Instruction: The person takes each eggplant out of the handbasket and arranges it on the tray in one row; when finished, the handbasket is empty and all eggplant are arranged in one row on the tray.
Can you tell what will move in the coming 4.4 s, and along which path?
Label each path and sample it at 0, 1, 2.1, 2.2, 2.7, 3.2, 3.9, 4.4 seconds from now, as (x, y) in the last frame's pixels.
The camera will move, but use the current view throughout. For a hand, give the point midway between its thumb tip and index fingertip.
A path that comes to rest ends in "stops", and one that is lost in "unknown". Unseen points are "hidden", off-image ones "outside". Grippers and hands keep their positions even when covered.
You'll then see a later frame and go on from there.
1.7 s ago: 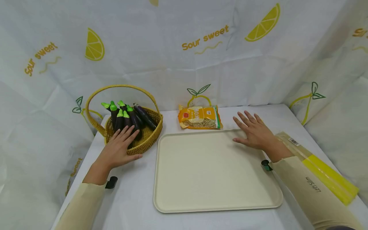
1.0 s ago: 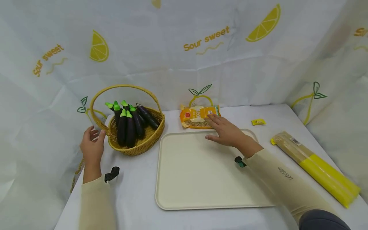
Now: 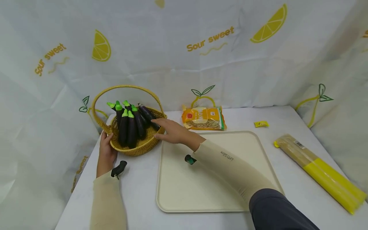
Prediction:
dark purple eggplant with green stem: (140, 125) (139, 123) (145, 121) (150, 124) (173, 139) (175, 142) (175, 146) (165, 149)
left hand: (114, 128) (117, 136) stops
right hand: (156, 128) (143, 120) (149, 117) (154, 119) (176, 136) (179, 139) (179, 141) (153, 126)

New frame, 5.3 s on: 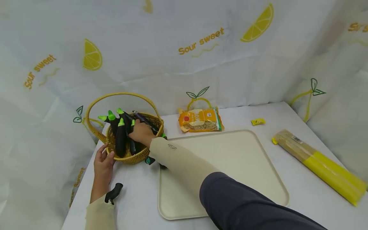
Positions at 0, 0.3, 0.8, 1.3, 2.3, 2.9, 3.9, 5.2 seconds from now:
dark purple eggplant with green stem: (133, 140) (134, 134) (144, 135) (172, 139) (175, 151) (174, 157) stops
dark purple eggplant with dark tip: (145, 121) (145, 121) (145, 121) (145, 121) (145, 121) (139, 120) (138, 119) (179, 140)
right hand: (137, 127) (137, 121) (144, 121) (175, 125) (176, 133) (143, 120) (145, 118) (181, 132)

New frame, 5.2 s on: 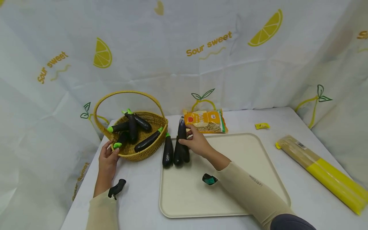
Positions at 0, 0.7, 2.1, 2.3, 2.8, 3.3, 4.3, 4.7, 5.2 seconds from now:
dark purple eggplant with dark tip: (183, 140) (190, 150) (189, 138) stops
dark purple eggplant with green stem: (148, 141) (148, 141) (142, 145) (142, 146) (146, 143) (145, 142) (136, 135) (145, 130) (182, 136)
right hand: (185, 133) (193, 142) (147, 134) (146, 140) (151, 131) (151, 126) (140, 120) (149, 111) (183, 115)

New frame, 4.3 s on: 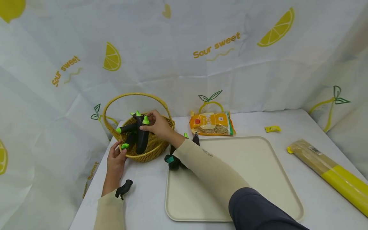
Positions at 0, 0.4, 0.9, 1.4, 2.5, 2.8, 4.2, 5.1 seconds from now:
dark purple eggplant with green stem: (143, 137) (151, 132) (187, 139) (206, 149) (207, 155) stops
dark purple eggplant with green stem: (140, 121) (140, 121) (140, 121) (140, 121) (140, 121) (140, 121) (140, 129) (142, 126)
right hand: (147, 122) (156, 113) (189, 117) (209, 129) (210, 139) (211, 137) (142, 115) (145, 112)

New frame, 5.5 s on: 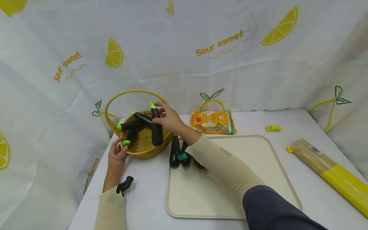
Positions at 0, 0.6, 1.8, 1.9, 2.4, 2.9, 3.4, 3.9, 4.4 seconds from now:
dark purple eggplant with green stem: (156, 127) (198, 137) (217, 153) (217, 154) (215, 149) stops
dark purple eggplant with green stem: (131, 137) (131, 137) (131, 137) (131, 137) (131, 137) (131, 137) (131, 138) (130, 138) (137, 129)
right hand: (157, 111) (200, 123) (220, 139) (220, 138) (205, 130) (153, 134) (133, 140) (131, 141) (135, 127)

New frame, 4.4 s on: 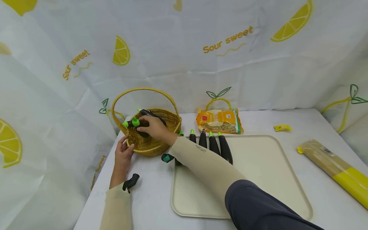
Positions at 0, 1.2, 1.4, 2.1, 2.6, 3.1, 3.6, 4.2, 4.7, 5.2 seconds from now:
dark purple eggplant with green stem: (143, 127) (181, 126) (191, 127) (231, 138) (240, 150) (239, 155) (238, 149) stops
right hand: (141, 125) (182, 114) (194, 115) (233, 122) (240, 134) (239, 138) (236, 133) (175, 127) (155, 121) (151, 118)

